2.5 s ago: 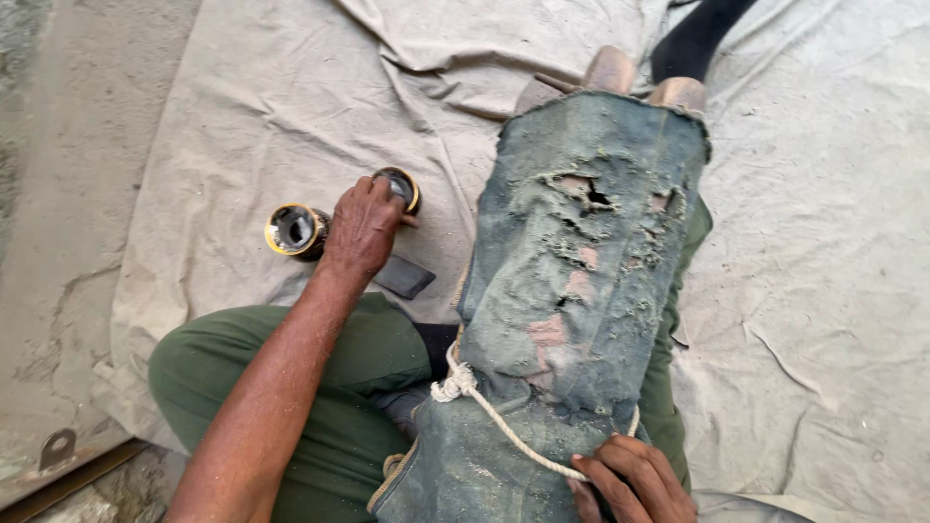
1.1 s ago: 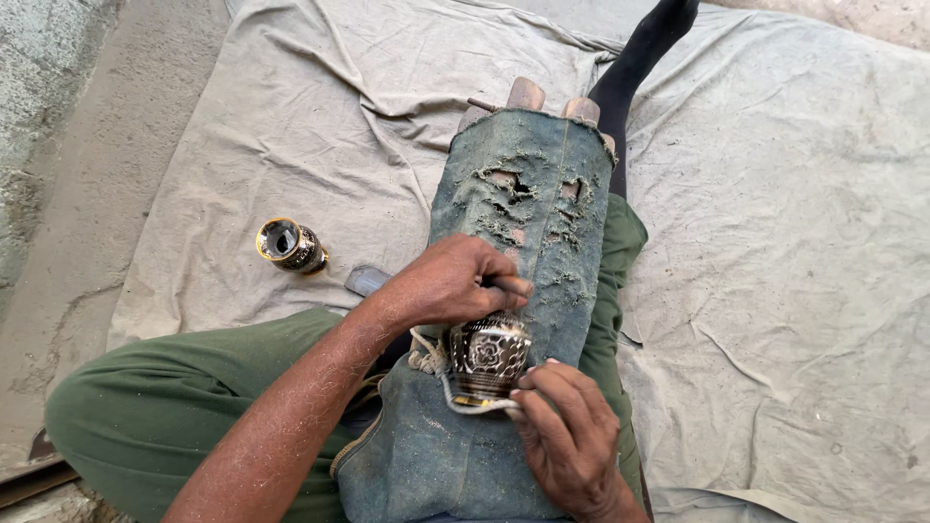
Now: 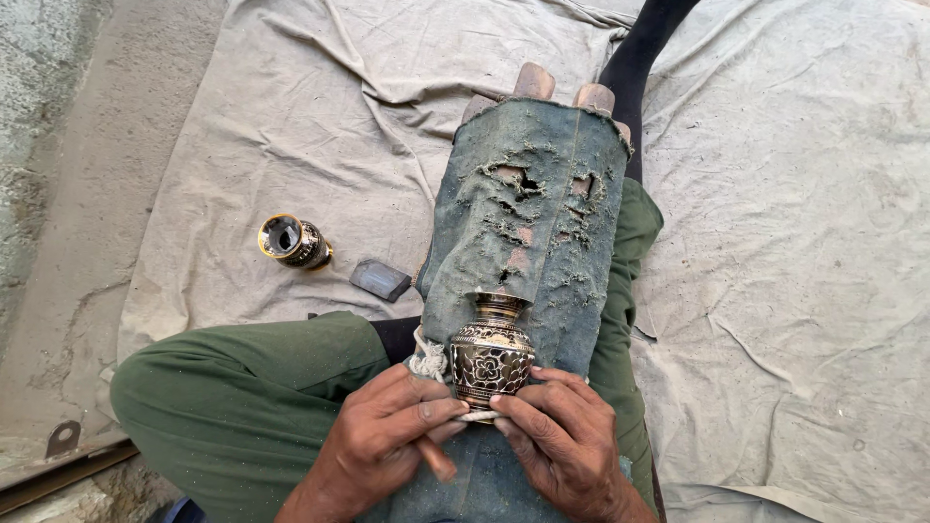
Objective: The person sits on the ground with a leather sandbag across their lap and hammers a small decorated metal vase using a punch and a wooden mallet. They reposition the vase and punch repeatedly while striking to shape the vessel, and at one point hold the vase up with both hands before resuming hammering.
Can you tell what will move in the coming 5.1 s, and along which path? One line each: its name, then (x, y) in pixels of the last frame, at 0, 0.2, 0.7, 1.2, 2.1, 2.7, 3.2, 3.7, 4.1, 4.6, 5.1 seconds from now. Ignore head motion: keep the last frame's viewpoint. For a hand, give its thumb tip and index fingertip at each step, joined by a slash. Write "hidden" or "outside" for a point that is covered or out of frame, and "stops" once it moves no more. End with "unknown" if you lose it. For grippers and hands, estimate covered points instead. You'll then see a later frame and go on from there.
slim brown punch: (433, 455) (403, 413) (427, 390) (459, 384) (478, 326) (574, 355) (600, 381) (594, 354) (586, 358) (600, 368) (591, 366)
dark wooden mallet stick: hidden hidden hidden hidden hidden (868, 460) (885, 420) outside (879, 483) (808, 398) (801, 382)
white rope loop: (477, 415) (502, 411) stops
left hand: (463, 434)/(460, 404) (450, 428)/(450, 370) (470, 443)/(460, 358) (490, 438)/(482, 357) (486, 379)/(492, 327) (563, 396)/(607, 340) (572, 411)/(609, 368) (578, 391)/(622, 342) (573, 393)/(598, 343) (576, 406)/(615, 348) (575, 404)/(610, 348)
right hand: (497, 422)/(500, 395) (509, 404)/(521, 366) (543, 391)/(546, 353) (552, 381)/(555, 352) (640, 438)/(655, 425) (763, 485)/(810, 459) (830, 477)/(849, 445) (765, 485)/(804, 468) (764, 491)/(798, 442) (784, 451)/(800, 415) (799, 445)/(810, 410)

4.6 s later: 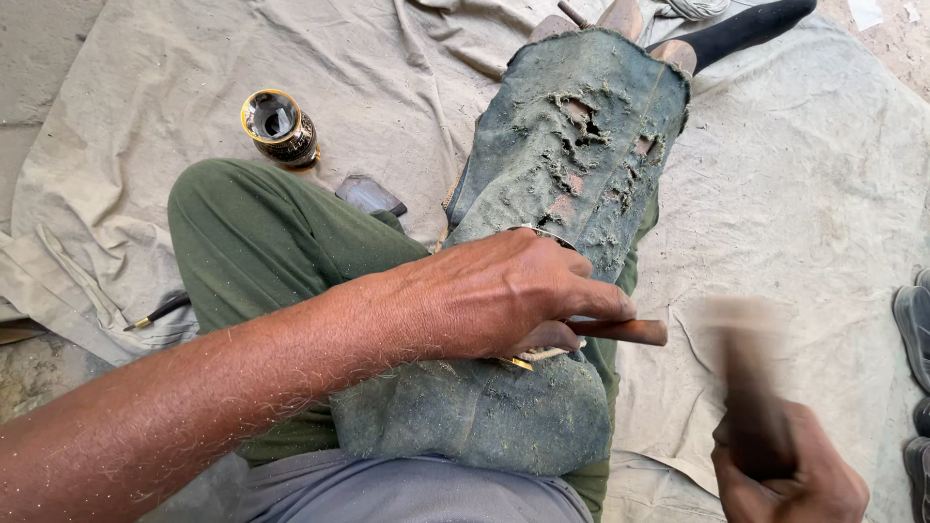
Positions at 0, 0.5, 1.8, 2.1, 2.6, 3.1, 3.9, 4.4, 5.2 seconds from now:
slim brown punch: (610, 330) (606, 326) (613, 330) (612, 334) (624, 314) (592, 310) (581, 315) (585, 308) (588, 316)
dark wooden mallet stick: (750, 389) (749, 375) (752, 388) (860, 397) (800, 495) (801, 407) (687, 369) (668, 348) (693, 360)
left hand: (575, 363)/(631, 313) (578, 361)/(633, 312) (576, 356)/(642, 299) (576, 364)/(646, 311) (606, 345)/(650, 295) (588, 338)/(616, 308) (566, 348)/(617, 301) (569, 343)/(631, 298) (571, 340)/(601, 303)
right hand: (717, 431)/(740, 403) (732, 428)/(751, 400) (751, 429)/(780, 402) (755, 419)/(783, 407) (697, 456)/(751, 415) (697, 416)/(732, 391) (674, 420)/(703, 391) (676, 403)/(701, 377) (683, 400)/(704, 373)

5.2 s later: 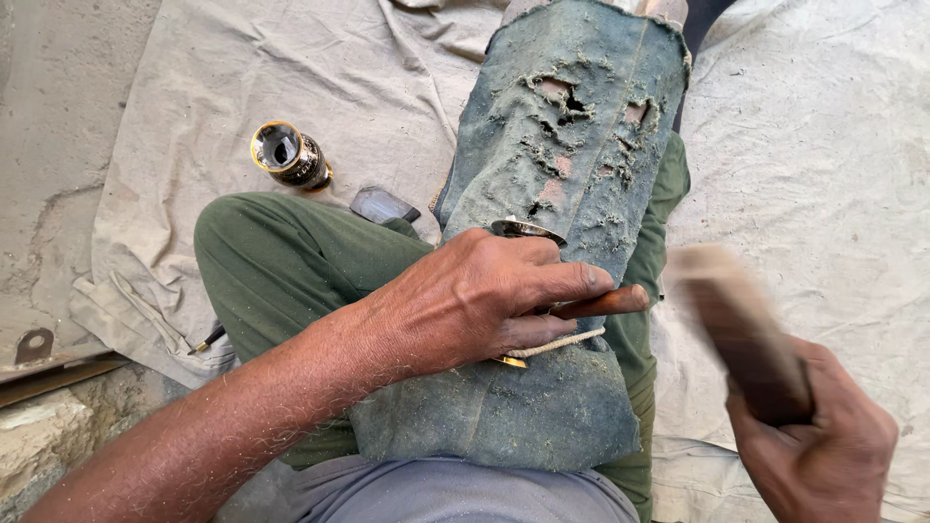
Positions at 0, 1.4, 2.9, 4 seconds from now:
slim brown punch: (596, 304) (497, 295) (542, 252) (538, 253)
dark wooden mallet stick: (741, 337) (663, 342) (790, 311) (685, 275)
left hand: (580, 330)/(608, 289) (520, 317)/(513, 275) (558, 292)/(550, 225) (541, 278)/(541, 218)
right hand: (734, 382)/(756, 350) (525, 437)/(569, 376) (665, 403)/(709, 321) (751, 325)/(755, 239)

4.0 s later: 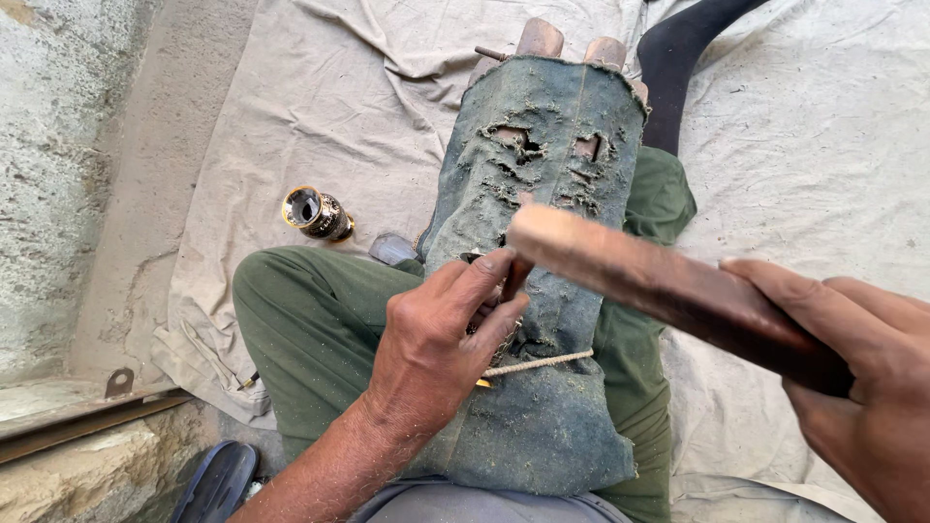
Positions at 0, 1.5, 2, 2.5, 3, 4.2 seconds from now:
dark wooden mallet stick: (680, 295) (705, 157) (808, 154) (627, 251) (762, 152) (805, 134)
right hand: (757, 343)/(745, 254) (740, 291)/(759, 223) (727, 305)/(752, 260) (744, 321)/(738, 257) (714, 290)/(731, 219) (691, 260)/(713, 208)

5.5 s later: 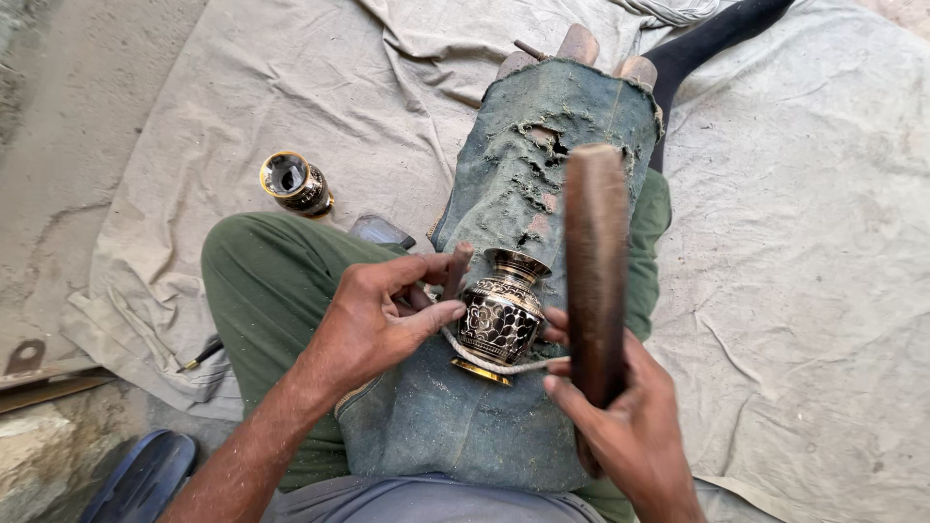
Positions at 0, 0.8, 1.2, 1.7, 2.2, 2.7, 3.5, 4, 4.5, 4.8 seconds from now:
slim brown punch: (455, 275) (605, 358) (608, 360) (609, 351) (606, 339) (597, 332) (597, 327) (597, 328) (587, 287) (567, 258)
dark wooden mallet stick: (596, 298) (813, 461) (759, 452) (834, 445) (884, 456) (887, 430) (881, 442) (890, 425) (856, 509) (816, 392)
left hand: (457, 313)/(460, 256) (565, 385)/(625, 344) (570, 389)/(628, 354) (567, 381)/(625, 340) (571, 369)/(624, 327) (563, 361)/(616, 315) (571, 361)/(621, 307) (566, 361)/(621, 304) (570, 334)/(604, 260) (556, 308)/(579, 239)
right hand: (548, 379)/(565, 307) (696, 487)/(733, 471) (705, 493)/(732, 471) (710, 470)/(740, 450) (731, 464)/(776, 428) (731, 444)/(775, 416) (746, 445)/(776, 434) (769, 440)/(794, 418) (757, 452)/(803, 430) (674, 416)/(721, 380)

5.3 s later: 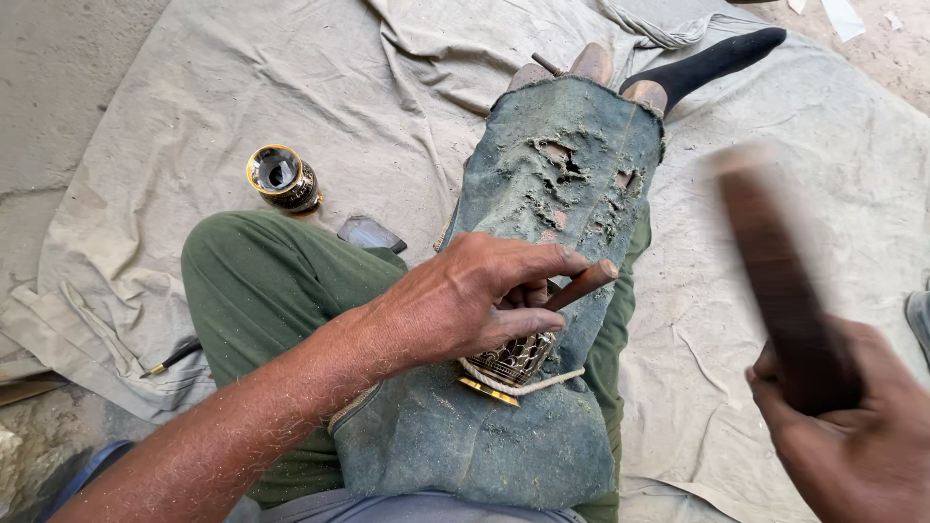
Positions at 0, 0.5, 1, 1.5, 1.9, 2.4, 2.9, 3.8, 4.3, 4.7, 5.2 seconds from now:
slim brown punch: (575, 289) (565, 290) (557, 276) (559, 276) (562, 279) (570, 278) (570, 281) (536, 263) (537, 265) (578, 334) (586, 354)
dark wooden mallet stick: (785, 283) (772, 206) (760, 258) (737, 277) (718, 290) (835, 232) (738, 313) (883, 197) (775, 272) (742, 406) (847, 475)
left hand: (559, 335)/(607, 267) (557, 334)/(569, 274) (552, 326)/(572, 257) (552, 322)/(570, 257) (554, 323)/(582, 252) (555, 322)/(587, 251) (549, 322)/(586, 255) (547, 310)/(520, 268) (550, 315)/(562, 242) (563, 369)/(602, 314) (559, 379)/(613, 337)
right hand: (801, 343)/(800, 332) (749, 354)/(754, 311) (794, 365)/(807, 322) (786, 365)/(795, 324) (775, 364)/(783, 322) (774, 371)/(786, 327) (789, 379)/(787, 343) (810, 330)/(840, 314) (759, 377)/(804, 315) (664, 474)/(698, 428) (723, 482)/(760, 477)

